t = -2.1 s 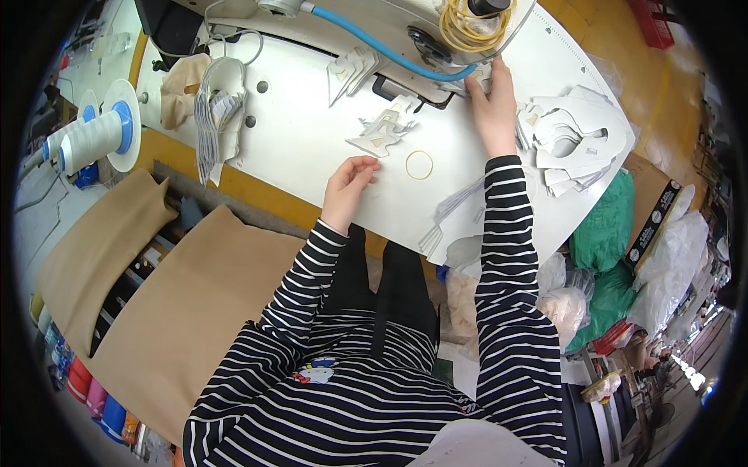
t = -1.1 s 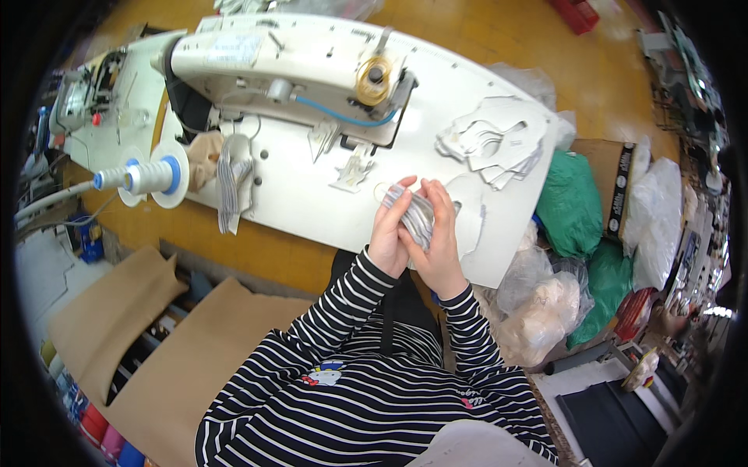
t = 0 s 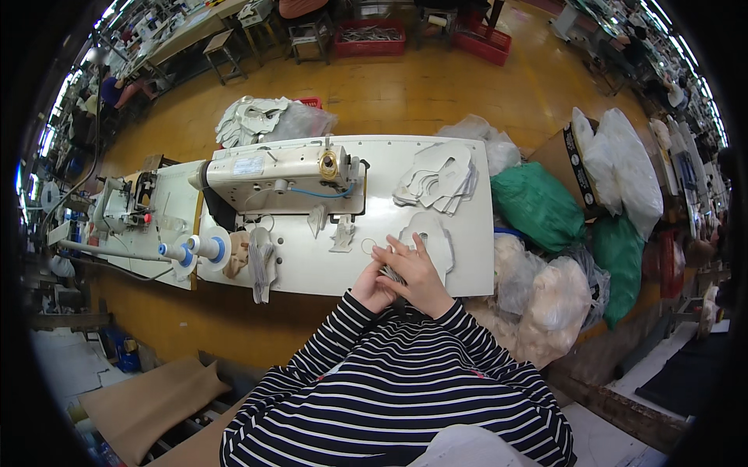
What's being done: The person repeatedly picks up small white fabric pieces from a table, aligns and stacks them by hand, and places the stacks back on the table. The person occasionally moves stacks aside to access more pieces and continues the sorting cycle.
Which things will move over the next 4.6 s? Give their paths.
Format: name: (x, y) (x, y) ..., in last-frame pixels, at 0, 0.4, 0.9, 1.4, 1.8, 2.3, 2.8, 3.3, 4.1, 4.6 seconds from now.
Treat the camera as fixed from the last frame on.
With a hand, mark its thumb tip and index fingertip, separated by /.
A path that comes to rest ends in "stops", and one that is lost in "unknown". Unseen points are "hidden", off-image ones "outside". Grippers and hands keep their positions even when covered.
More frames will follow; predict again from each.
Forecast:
stack of small white fabric pieces: (395, 271) (402, 257) (416, 260) (402, 267) (414, 278) (395, 268) (388, 278) (408, 260) (390, 275) (392, 278)
left hand: (382, 252)/(399, 250) (384, 243)/(403, 239) (420, 275)/(416, 238) (389, 263)/(408, 243) (405, 278)/(413, 265) (386, 272)/(394, 259) (376, 261)/(384, 248) (402, 273)/(389, 240) (402, 281)/(400, 253) (409, 287)/(405, 258)
right hand: (381, 279)/(374, 250) (395, 266)/(408, 243) (431, 248)/(419, 247) (416, 259)/(406, 249) (413, 280)/(408, 257) (398, 276)/(403, 255) (393, 292)/(392, 256) (410, 275)/(417, 246) (410, 281)/(405, 263) (413, 277)/(411, 269)

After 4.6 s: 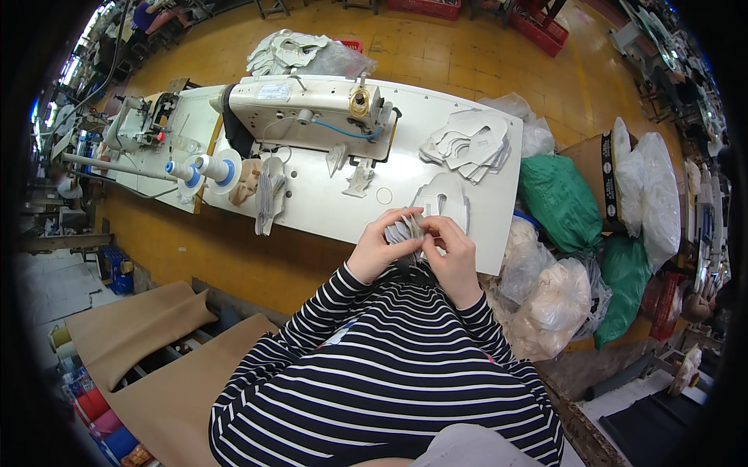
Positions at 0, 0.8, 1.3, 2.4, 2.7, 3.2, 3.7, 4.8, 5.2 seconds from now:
stack of small white fabric pieces: (404, 231) (404, 239) (408, 237) (451, 217) (452, 217) (459, 214) hidden hidden hidden
stack of small white fabric pieces: (428, 151) (428, 151) (428, 151) (428, 151) (428, 151) (430, 153) (451, 171) (392, 247) (395, 258)
left hand: (420, 244)/(422, 213) (419, 269)/(424, 217) (418, 265)/(421, 217) (411, 172)/(409, 170) (423, 158)/(402, 154) (429, 166)/(417, 159) (433, 189)/(440, 170) (424, 258)/(421, 204) (422, 258)/(423, 211)
right hand: (427, 235)/(426, 225) (422, 243)/(419, 233) (420, 240)/(421, 228) (455, 220)/(460, 208) (455, 224)/(461, 205) (466, 222)/(471, 205) (441, 207)/(448, 191) (427, 230)/(436, 211) (432, 231)/(429, 223)

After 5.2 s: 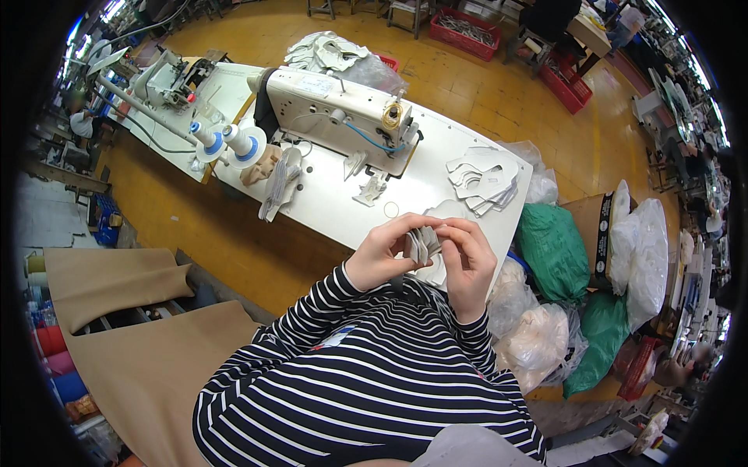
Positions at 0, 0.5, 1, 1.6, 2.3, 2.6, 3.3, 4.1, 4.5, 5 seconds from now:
left hand: (426, 266)/(437, 222) (419, 265)/(432, 220) (417, 259)/(431, 208) (415, 255)/(424, 222) (423, 256)/(423, 218) (428, 259)/(433, 231) (413, 242)/(430, 228) (425, 258)/(432, 221) stops
right hand: (442, 242)/(441, 233) (435, 247)/(435, 230) (426, 249)/(430, 236) (431, 254)/(430, 215) (409, 248)/(427, 217) (414, 242)/(426, 230) (423, 253)/(440, 216) (432, 243)/(441, 216) (440, 238)/(444, 226) (438, 239)/(442, 230)

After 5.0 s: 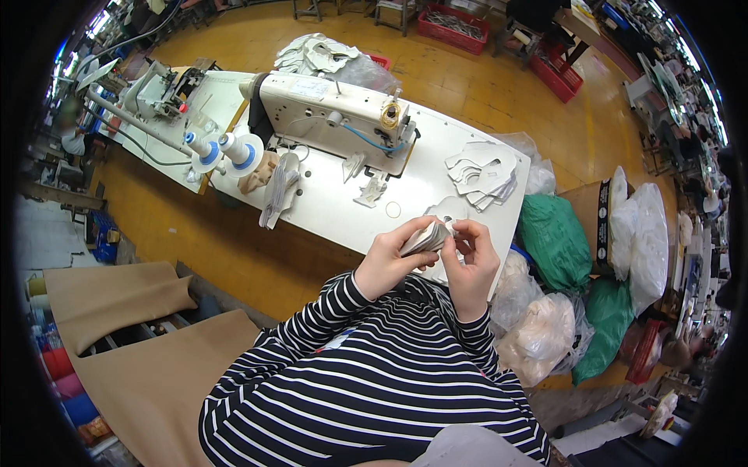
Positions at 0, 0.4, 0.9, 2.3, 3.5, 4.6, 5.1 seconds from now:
stack of small white fabric pieces: hidden hidden hidden (453, 249) (453, 249) (454, 256) (482, 261)
stack of small white fabric pieces: (428, 237) (425, 235) (427, 234) (377, 226) (396, 208) stops
small bunch of pointed white fabric pieces: hidden hidden hidden hidden (429, 200) (422, 177) (422, 177)
thin stack of large U-shaped white fabric pieces: (450, 208) (450, 208) (450, 208) (450, 208) (450, 208) (453, 214) (458, 171)
left hand: (434, 258)/(437, 223) (433, 256)/(437, 220) (432, 248)/(438, 213) (368, 244)/(355, 230) (421, 191)/(421, 190) (435, 219)/(441, 212) (438, 163)/(439, 152)
right hand: (447, 238)/(450, 229) (443, 240)/(444, 229) (435, 236)/(446, 230) (451, 258)/(460, 243) (467, 240)/(469, 237) (455, 257)/(462, 248) (478, 260)/(487, 255)

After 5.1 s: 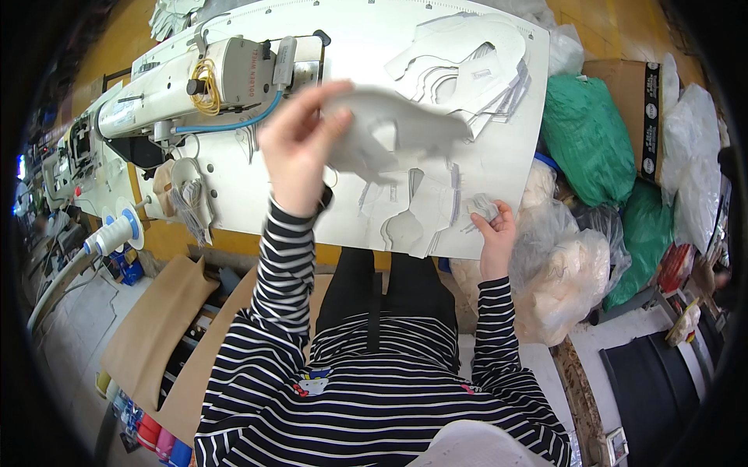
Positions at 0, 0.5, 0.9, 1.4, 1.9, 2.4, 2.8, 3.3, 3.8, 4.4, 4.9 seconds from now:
stack of small white fabric pieces: (483, 209) (490, 198) (488, 197) (489, 197) (489, 197) (489, 197) (489, 197) (489, 197) (489, 197) (491, 196) (483, 203)
thin stack of large U-shaped white fabric pieces: (386, 132) (366, 58) (349, 54) stops
thick stack of large U-shaped white fabric pieces: (411, 204) (411, 204) (411, 204) (412, 191) (395, 194) (398, 193) (396, 194) (395, 194) (391, 196) (378, 197) (378, 197)
left hand: (345, 116)/(342, 90) (338, 11)/(332, 1) (401, 163)/(409, 159) (432, 232)/(404, 204) (421, 250)/(401, 192) (411, 246)/(396, 198) (412, 244)/(396, 199) (410, 240)/(396, 200) (418, 243)/(409, 205) (320, 211)/(298, 198) (329, 211)/(314, 202)
right hand: (475, 215)/(490, 201) (484, 203)/(496, 192) (494, 201)/(515, 185) (441, 195)/(453, 178) (426, 208)/(434, 177) (440, 208)/(447, 184) (436, 207)/(433, 201) (434, 208)/(434, 202) (439, 210)/(435, 193) (485, 199)/(508, 181) (478, 204)/(493, 189)

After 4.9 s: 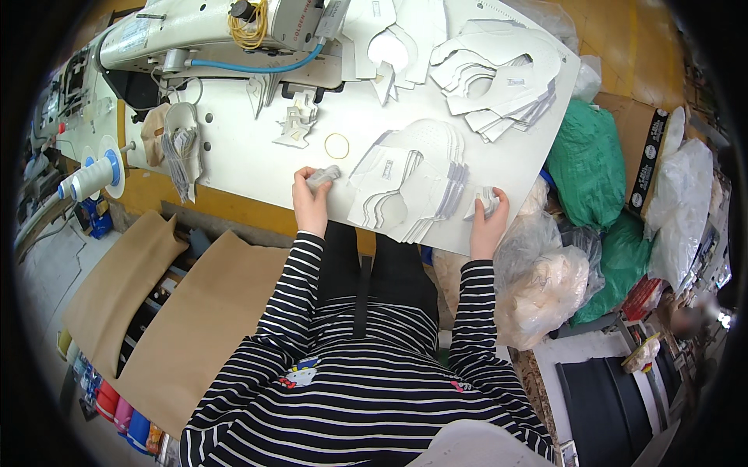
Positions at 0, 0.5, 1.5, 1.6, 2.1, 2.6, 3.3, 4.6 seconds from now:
stack of small white fabric pieces: (485, 203) (440, 167) (401, 164) (391, 165) (397, 169) (388, 166) (385, 154) outside
stack of small white fabric pieces: (323, 176) (403, 157) (390, 161) (386, 156) (388, 159) (386, 155) (377, 151) outside
left hand: (328, 183)/(313, 172) (385, 167)/(393, 140) (389, 179)/(389, 140) (387, 178)/(389, 139) (386, 184)/(390, 144) (382, 185)/(376, 136) (376, 172)/(378, 137) (273, 426)/(353, 466)
right hand: (479, 202)/(496, 191) (444, 178)/(456, 158) (401, 190)/(415, 150) (394, 187)/(407, 145) (400, 186)/(416, 149) (391, 187)/(409, 142) (419, 180)/(431, 150) outside

